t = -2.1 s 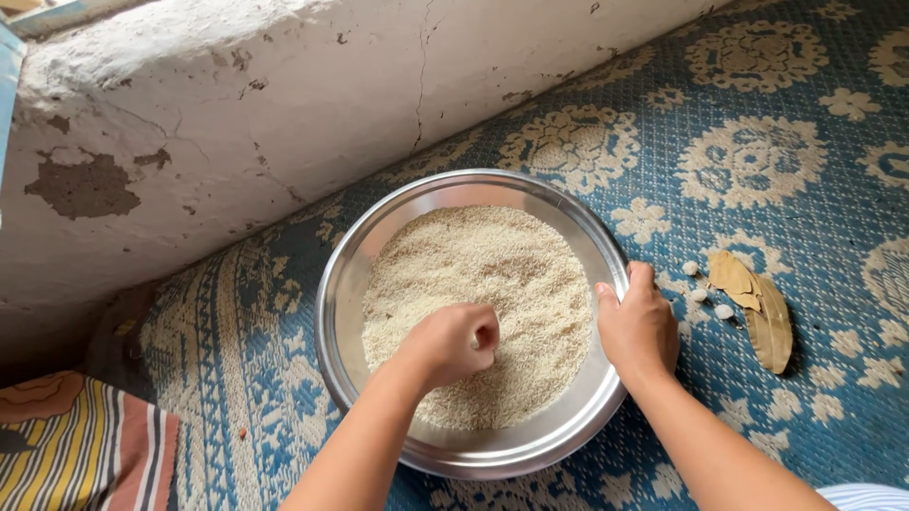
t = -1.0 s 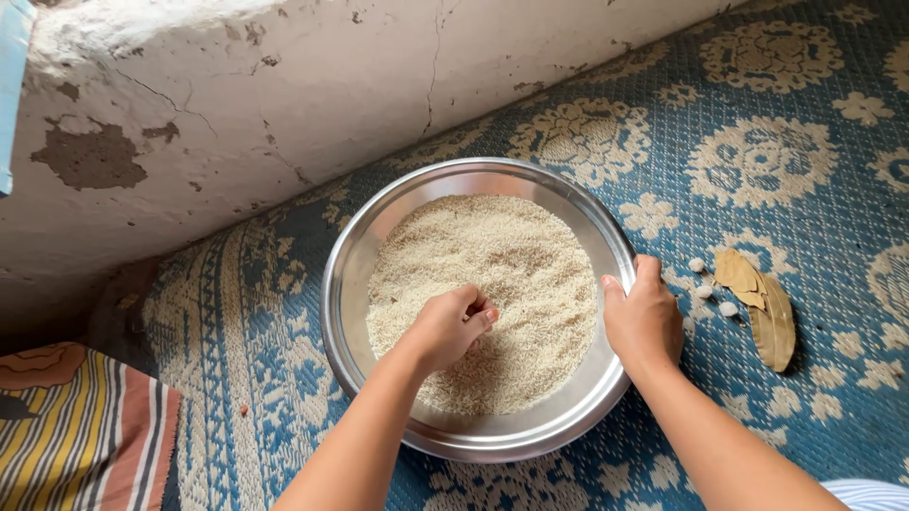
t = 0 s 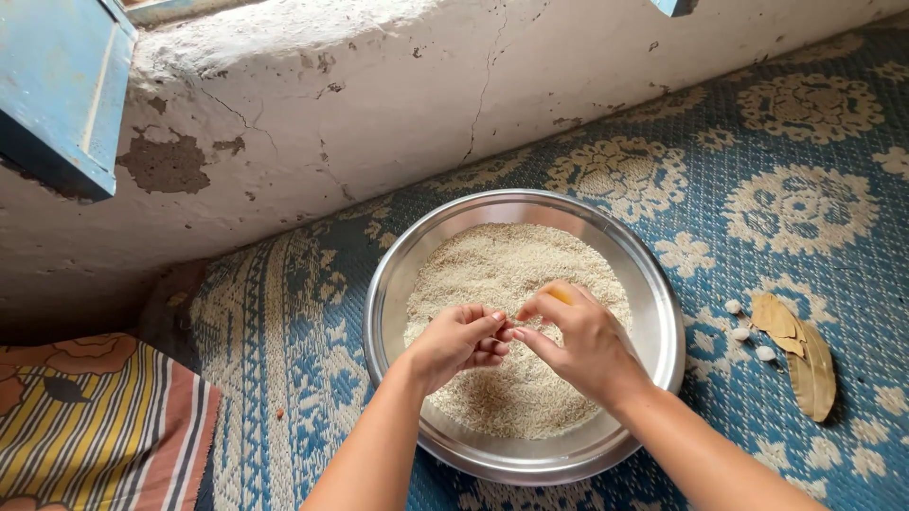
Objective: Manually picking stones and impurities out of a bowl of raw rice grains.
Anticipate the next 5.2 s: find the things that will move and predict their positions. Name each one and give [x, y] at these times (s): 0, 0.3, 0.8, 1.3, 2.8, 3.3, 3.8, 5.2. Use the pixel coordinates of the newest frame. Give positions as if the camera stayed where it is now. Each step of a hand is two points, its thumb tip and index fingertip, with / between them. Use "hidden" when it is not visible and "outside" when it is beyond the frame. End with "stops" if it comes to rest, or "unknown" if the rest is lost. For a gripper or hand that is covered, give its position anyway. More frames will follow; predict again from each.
left hand: [500, 314]/[506, 329] [503, 313]/[506, 327] [496, 338]/[498, 332] [532, 349]/[537, 341] [518, 365]/[520, 349] [516, 352]/[517, 344] [509, 349]/[508, 342] [527, 327]/[540, 317]
right hand: [517, 333]/[526, 324] [515, 323]/[523, 322] [605, 285]/[612, 294] [750, 315]/[744, 312] [562, 345]/[564, 342] [561, 331]/[563, 332] [568, 316]/[569, 321] [631, 290]/[625, 281]

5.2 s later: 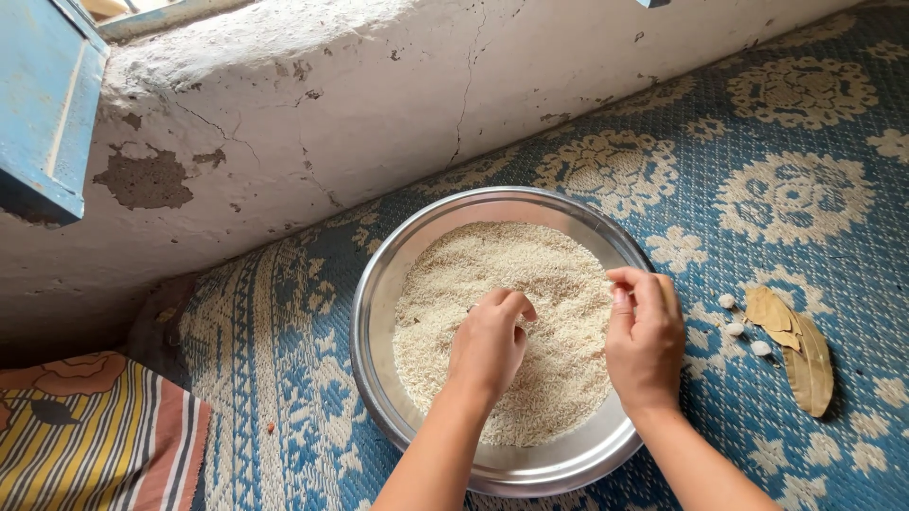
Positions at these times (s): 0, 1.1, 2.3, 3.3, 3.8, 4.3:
left hand: [516, 329]/[528, 319] [531, 331]/[540, 322] [474, 268]/[523, 287] [495, 230]/[546, 261] [543, 198]/[566, 236] [575, 314]/[569, 293]
right hand: [620, 289]/[614, 279] [605, 294]/[604, 281] [600, 301]/[600, 293] [614, 279]/[547, 298] [665, 283]/[558, 263] [680, 273]/[571, 238]

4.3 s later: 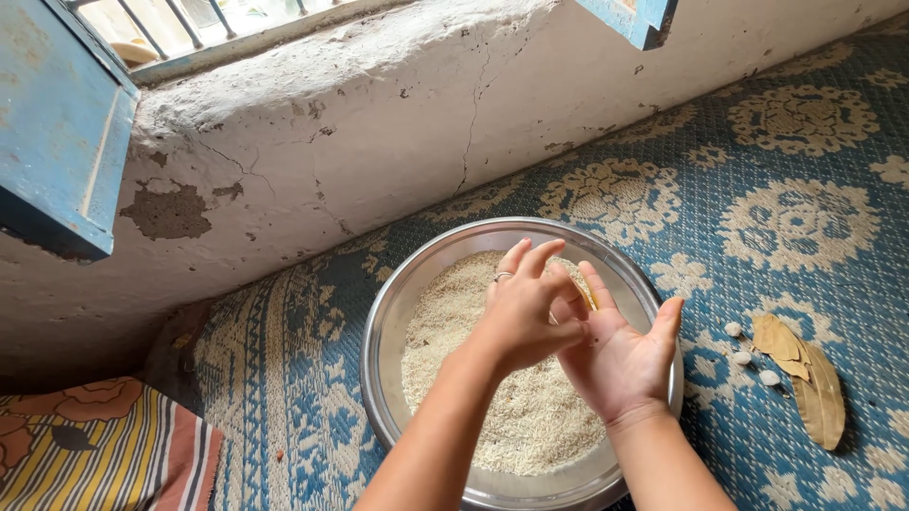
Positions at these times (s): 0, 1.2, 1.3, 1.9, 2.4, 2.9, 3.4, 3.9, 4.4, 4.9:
left hand: [584, 337]/[578, 317] [586, 250]/[595, 252] [614, 250]/[620, 253] [760, 297]/[739, 298] [786, 323]/[748, 307] [775, 325]/[759, 322] [789, 308]/[773, 309] [490, 313]/[495, 330] [484, 345]/[486, 344] [495, 358]/[507, 356]
right hand: [687, 298]/[579, 263] [594, 332]/[605, 303] [600, 353]/[610, 326] [601, 360]/[616, 327] [599, 364]/[630, 323] [601, 367]/[636, 324] [599, 360]/[630, 318] [612, 346]/[611, 319] [609, 347]/[609, 328] [609, 349]/[608, 330]

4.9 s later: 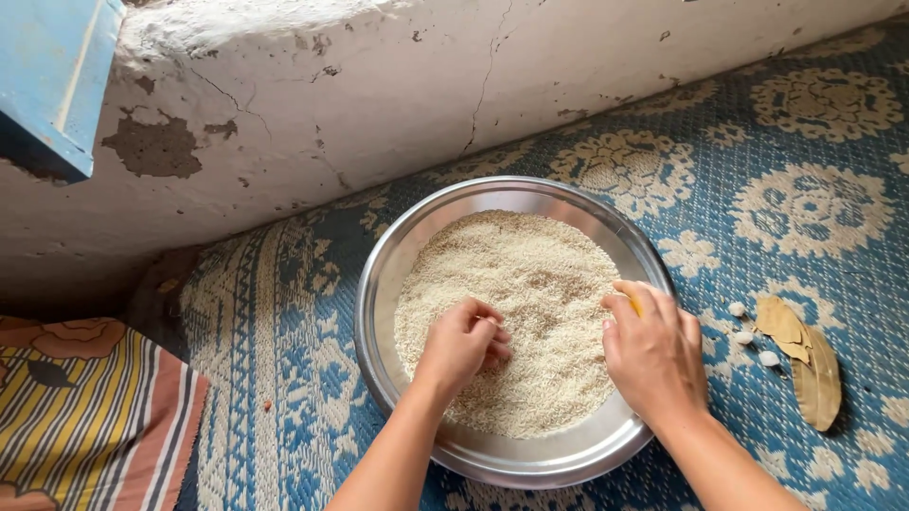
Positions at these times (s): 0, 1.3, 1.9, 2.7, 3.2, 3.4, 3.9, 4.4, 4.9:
left hand: [488, 323]/[500, 322] [502, 349]/[500, 339] [508, 342]/[494, 338] [493, 333]/[489, 326] [498, 333]/[492, 324] [502, 337]/[493, 327] [498, 332]/[492, 325] [511, 343]/[490, 327] [497, 334]/[490, 327]
right hand: [608, 321]/[608, 301] [521, 355]/[519, 330] [535, 351]/[536, 344] [545, 354]/[533, 351] [542, 354]/[520, 343] [544, 352]/[523, 343] [542, 354]/[526, 352] [545, 356]/[529, 360] [544, 358]/[522, 359]

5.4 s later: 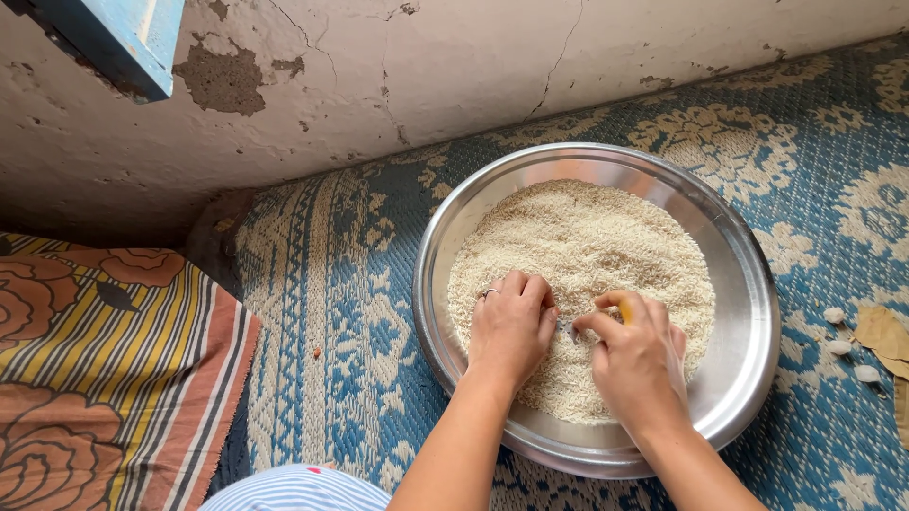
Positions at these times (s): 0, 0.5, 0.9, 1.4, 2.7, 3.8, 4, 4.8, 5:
left hand: [556, 311]/[545, 303] [555, 313]/[546, 304] [553, 310]/[546, 303] [553, 310]/[545, 303] [550, 306]/[544, 300] [550, 302]/[544, 298] [551, 302]/[545, 300] [556, 340]/[561, 322] [558, 335]/[564, 321]
right hand: [601, 342]/[578, 332] [597, 344]/[574, 335] [596, 342]/[575, 336] [589, 346]/[568, 343] [575, 338]/[582, 332] [572, 330]/[576, 313] [577, 330]/[587, 328] [662, 329]/[660, 318] [663, 336]/[660, 323]

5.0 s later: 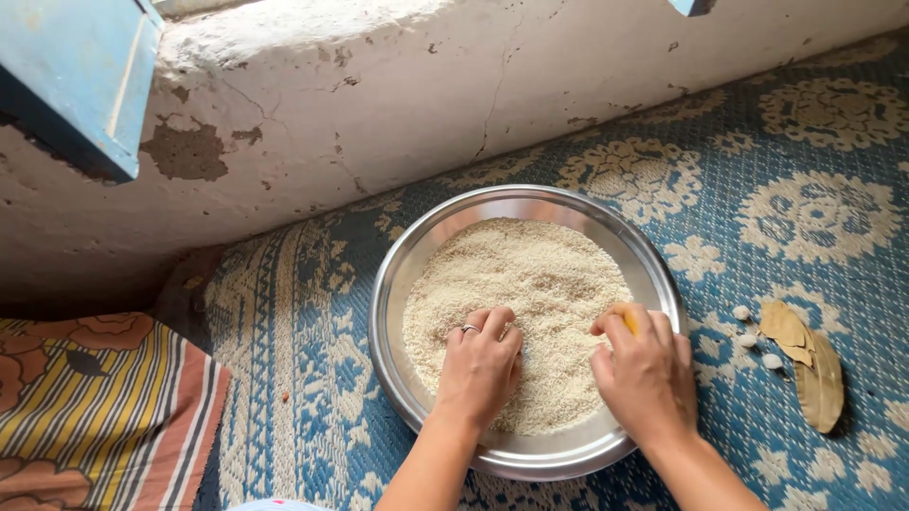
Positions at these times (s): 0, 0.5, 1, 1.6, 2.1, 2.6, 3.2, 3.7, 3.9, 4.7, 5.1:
left hand: [511, 357]/[514, 343] [514, 345]/[508, 341] [510, 333]/[503, 338] [524, 295]/[528, 300] [732, 309]/[723, 317] [830, 311]/[796, 307] [552, 270]/[540, 275] [481, 355]/[483, 348] [499, 359]/[492, 351] [510, 362]/[509, 349] [516, 349]/[513, 341]

